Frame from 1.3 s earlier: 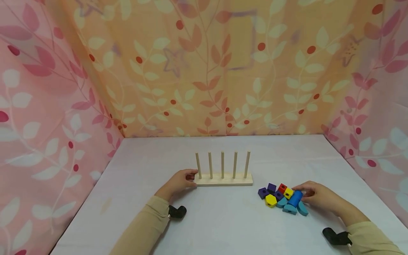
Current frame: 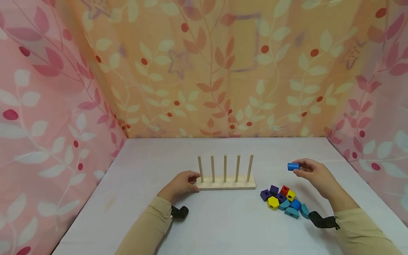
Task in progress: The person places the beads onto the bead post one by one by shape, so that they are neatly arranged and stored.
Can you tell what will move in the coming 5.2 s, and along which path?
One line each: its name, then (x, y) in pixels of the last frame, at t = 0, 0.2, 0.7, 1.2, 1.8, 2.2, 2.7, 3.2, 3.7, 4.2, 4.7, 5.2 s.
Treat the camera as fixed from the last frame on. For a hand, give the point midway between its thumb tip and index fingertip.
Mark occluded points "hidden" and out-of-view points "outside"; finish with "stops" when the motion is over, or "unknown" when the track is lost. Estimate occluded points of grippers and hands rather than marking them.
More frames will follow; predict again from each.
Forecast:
blue cylinder bead: (293, 166) (286, 162) (263, 150) (244, 145) (216, 147) (204, 149) (199, 151) (199, 153) (199, 157) (200, 161) (201, 169) (202, 174)
right hand: (293, 167) (286, 162) (263, 150) (244, 146) (213, 146) (200, 149) (196, 153) (196, 156) (199, 154) (200, 161) (200, 170) (201, 176)

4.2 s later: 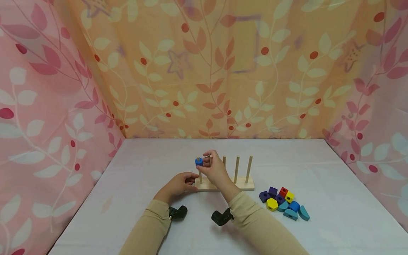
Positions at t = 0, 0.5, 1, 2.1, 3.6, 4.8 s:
blue cylinder bead: (199, 162) (200, 169) (201, 175) (201, 181) stops
right hand: (199, 161) (199, 170) (200, 177) (206, 177) (291, 198) (292, 210)

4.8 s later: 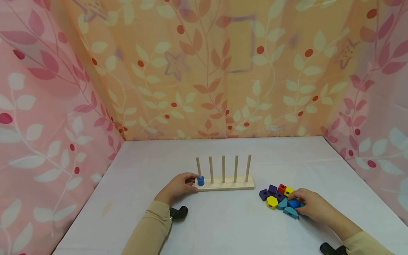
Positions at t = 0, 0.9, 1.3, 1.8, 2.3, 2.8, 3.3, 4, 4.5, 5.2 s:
blue cylinder bead: (294, 203) (280, 178) (262, 164) (236, 155) (214, 150) (202, 152) (199, 151) (197, 155) (198, 160) (199, 169)
right hand: (292, 207) (277, 182) (258, 167) (233, 160) (211, 154) (199, 153) (196, 153) (195, 154) (198, 158) (199, 170)

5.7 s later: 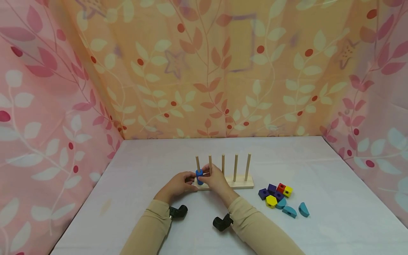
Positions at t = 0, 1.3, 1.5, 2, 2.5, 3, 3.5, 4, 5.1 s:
right hand: (199, 175) (204, 172) (209, 174) (239, 175) (268, 175) (286, 183) (288, 190) (287, 193) (289, 190)

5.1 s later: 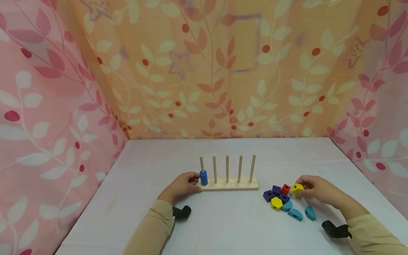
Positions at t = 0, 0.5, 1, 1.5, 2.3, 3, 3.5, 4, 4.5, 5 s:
yellow hexagonal bead: (298, 189) (286, 176) (261, 157) (240, 150) (222, 148) (215, 151) (214, 155) (214, 156) (214, 161) (214, 166)
right hand: (295, 192) (284, 178) (260, 159) (239, 151) (222, 150) (214, 153) (213, 156) (213, 156) (215, 159) (216, 166)

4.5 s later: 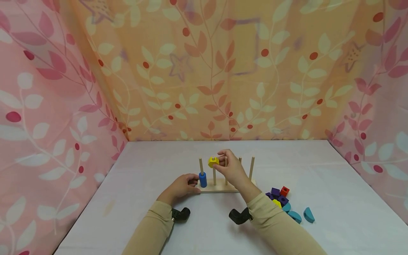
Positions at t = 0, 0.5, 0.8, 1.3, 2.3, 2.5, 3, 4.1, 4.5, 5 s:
yellow hexagonal bead: (214, 162) (214, 167) (214, 170) (214, 177) (214, 182) stops
right hand: (214, 160) (215, 168) (215, 171) (216, 178) (217, 181) (217, 179) (220, 173) (257, 179) (270, 192) (274, 203)

